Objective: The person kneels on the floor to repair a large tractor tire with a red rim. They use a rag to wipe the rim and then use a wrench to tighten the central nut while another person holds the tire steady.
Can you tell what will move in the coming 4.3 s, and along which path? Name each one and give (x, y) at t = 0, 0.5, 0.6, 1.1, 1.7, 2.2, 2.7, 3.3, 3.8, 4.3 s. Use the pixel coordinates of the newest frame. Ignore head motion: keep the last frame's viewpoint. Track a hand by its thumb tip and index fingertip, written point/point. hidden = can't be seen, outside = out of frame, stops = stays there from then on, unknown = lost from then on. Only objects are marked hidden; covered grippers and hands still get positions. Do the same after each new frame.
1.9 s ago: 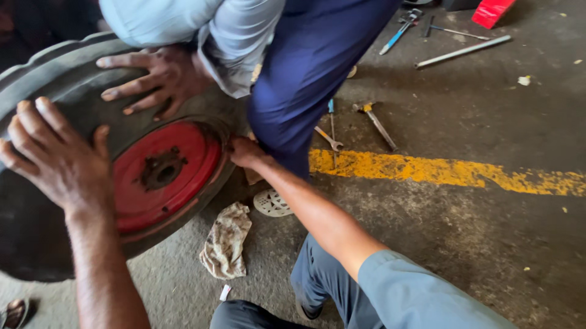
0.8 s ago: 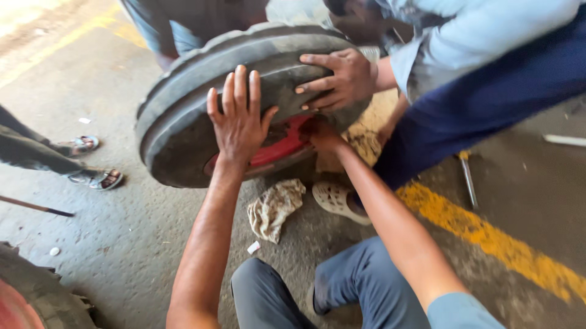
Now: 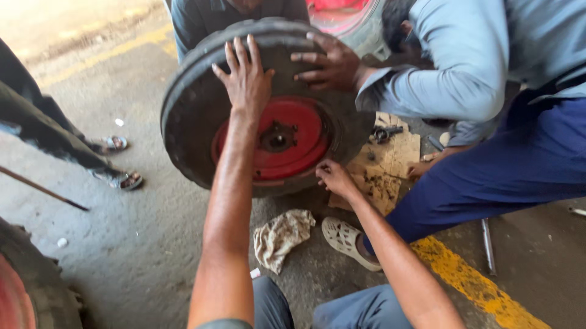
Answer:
handful of lug nuts: hidden hidden hidden hidden hidden hidden (343, 210) (343, 210) (345, 234) (352, 221)
left hand: (272, 75)/(247, 39) (274, 83)/(249, 42) (274, 83)/(249, 44) (263, 101)/(246, 58) (309, 171)/(317, 156) (295, 123)/(295, 94) (306, 186)/(306, 182) (341, 230)/(342, 223) (352, 259)/(352, 255) (356, 237)/(359, 231)
right hand: (318, 172)/(317, 172) (312, 184)/(314, 182) (313, 185)/(314, 182) (315, 187)/(318, 183) (320, 194)/(321, 192) (364, 207)/(362, 206) (356, 219)/(356, 213) (354, 222)/(352, 216) (361, 212)/(360, 209) (358, 215)/(353, 205)

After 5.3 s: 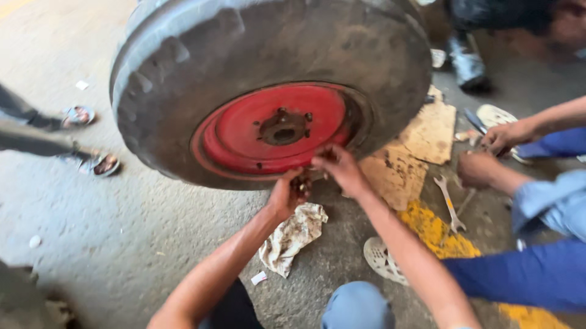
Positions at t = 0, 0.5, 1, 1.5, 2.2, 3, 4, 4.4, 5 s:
handful of lug nuts: (300, 186) (285, 179) (283, 173) (278, 175) (271, 169) (269, 149) (269, 136) (265, 134) (254, 123)
left hand: (300, 171)/(307, 177) (290, 167)/(297, 160) (287, 161)/(296, 159) (282, 161)/(291, 161) (278, 157)/(287, 155) (275, 149)/(282, 152) (277, 139)/(281, 138) (275, 134)/(280, 138) (268, 127)/(273, 126)
right hand: (314, 162)/(316, 157) (334, 145)/(331, 136) (311, 149)/(317, 147) (316, 149)/(321, 144) (324, 139)/(317, 141) (326, 149)/(319, 151) (326, 144)/(319, 151) (326, 138)/(316, 143) (320, 142)/(313, 148)

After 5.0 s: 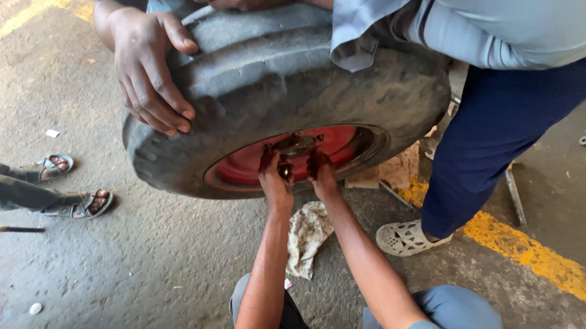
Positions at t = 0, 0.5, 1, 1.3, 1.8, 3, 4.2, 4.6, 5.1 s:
tractor tire with red rim: (288, 114) (288, 114) (286, 107) (288, 108) (278, 107) (276, 126) (189, 184) stops
handful of lug nuts: (285, 171) (277, 170) (276, 170) (278, 172) (277, 168) (267, 165) (274, 151) stops
left hand: (275, 153)/(278, 150) (267, 152)/(274, 150) (265, 152)/(271, 149) (264, 153)/(271, 148) (265, 150)/(272, 145) (254, 147)/(261, 140) (270, 147)/(272, 131) (267, 143)/(276, 143) (271, 146)/(275, 131)
right hand: (320, 150)/(315, 157) (323, 147)/(317, 155) (337, 144)/(347, 142) (342, 125)/(348, 102) (353, 94)/(348, 81) (337, 86)/(338, 86) (279, 143)/(281, 132) (278, 141)/(279, 136) (277, 142)/(284, 136)

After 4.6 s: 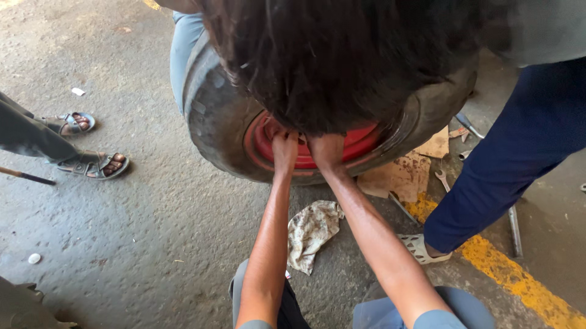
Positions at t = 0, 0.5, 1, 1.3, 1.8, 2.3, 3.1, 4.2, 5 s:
left hand: (293, 129)/(301, 131) (296, 132)/(302, 119) (303, 131)/(304, 121) (309, 129)/(305, 120) (301, 131)/(298, 129) (293, 126)/(294, 129) (290, 123)/(298, 131) (293, 126)/(293, 122) (293, 125)/(294, 124)
right hand: (306, 128)/(307, 124) (304, 129)/(311, 125) (315, 129)/(315, 124) (316, 132)/(320, 119) (313, 131)/(316, 123) (308, 133)/(311, 125) (312, 136)/(315, 128) (310, 134)/(313, 126) (305, 130)/(309, 123)

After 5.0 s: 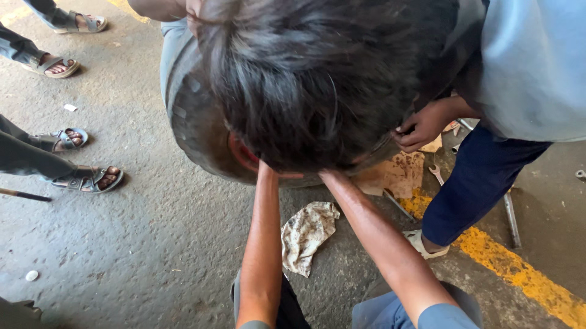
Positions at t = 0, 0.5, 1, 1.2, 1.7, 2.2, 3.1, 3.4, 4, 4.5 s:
handful of lug nuts: hidden hidden hidden hidden hidden hidden hidden (289, 158) (267, 149) (277, 147)
left hand: (284, 133)/(285, 131) (282, 130)/(282, 130) (278, 132)/(272, 124) (270, 131)/(272, 130) (270, 131)/(274, 127) (279, 125)/(285, 130) (290, 133)/(283, 127) (289, 149)/(288, 141) (262, 150)/(270, 144) (273, 147)/(278, 133)
right hand: (294, 137)/(298, 130) (291, 134)/(296, 123) (296, 138)/(294, 127) (295, 138)/(295, 129) (291, 138)/(291, 123) (296, 138)/(296, 127) (312, 139)/(314, 134) (298, 160)/(298, 150) (294, 152)/(295, 146) (284, 141)/(284, 139)

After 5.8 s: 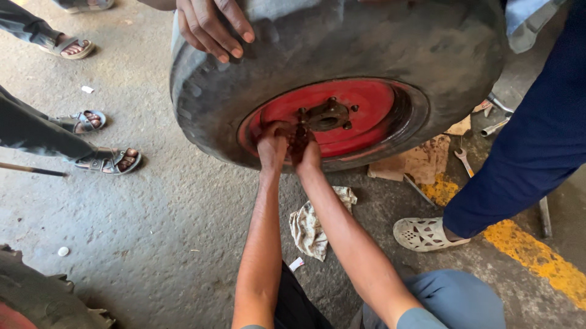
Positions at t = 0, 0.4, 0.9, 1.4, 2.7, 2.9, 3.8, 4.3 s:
ratchet wrench with socket: (502, 107) (502, 107) (502, 107) (502, 107) (502, 107) (502, 107) (502, 107) outside
left hand: (278, 129)/(285, 124) (280, 130)/(286, 124) (277, 132)/(283, 126) (276, 131)/(283, 126) (352, 214)/(348, 215) (371, 217)/(370, 217) (388, 198)/(378, 202) (371, 195)/(363, 198)
right hand: (306, 130)/(299, 129) (306, 129)/(301, 127) (302, 131)/(300, 131) (300, 137)/(294, 133) (382, 237)/(380, 237) (444, 277)/(439, 281) (471, 172)/(474, 165) (480, 183)/(483, 176)

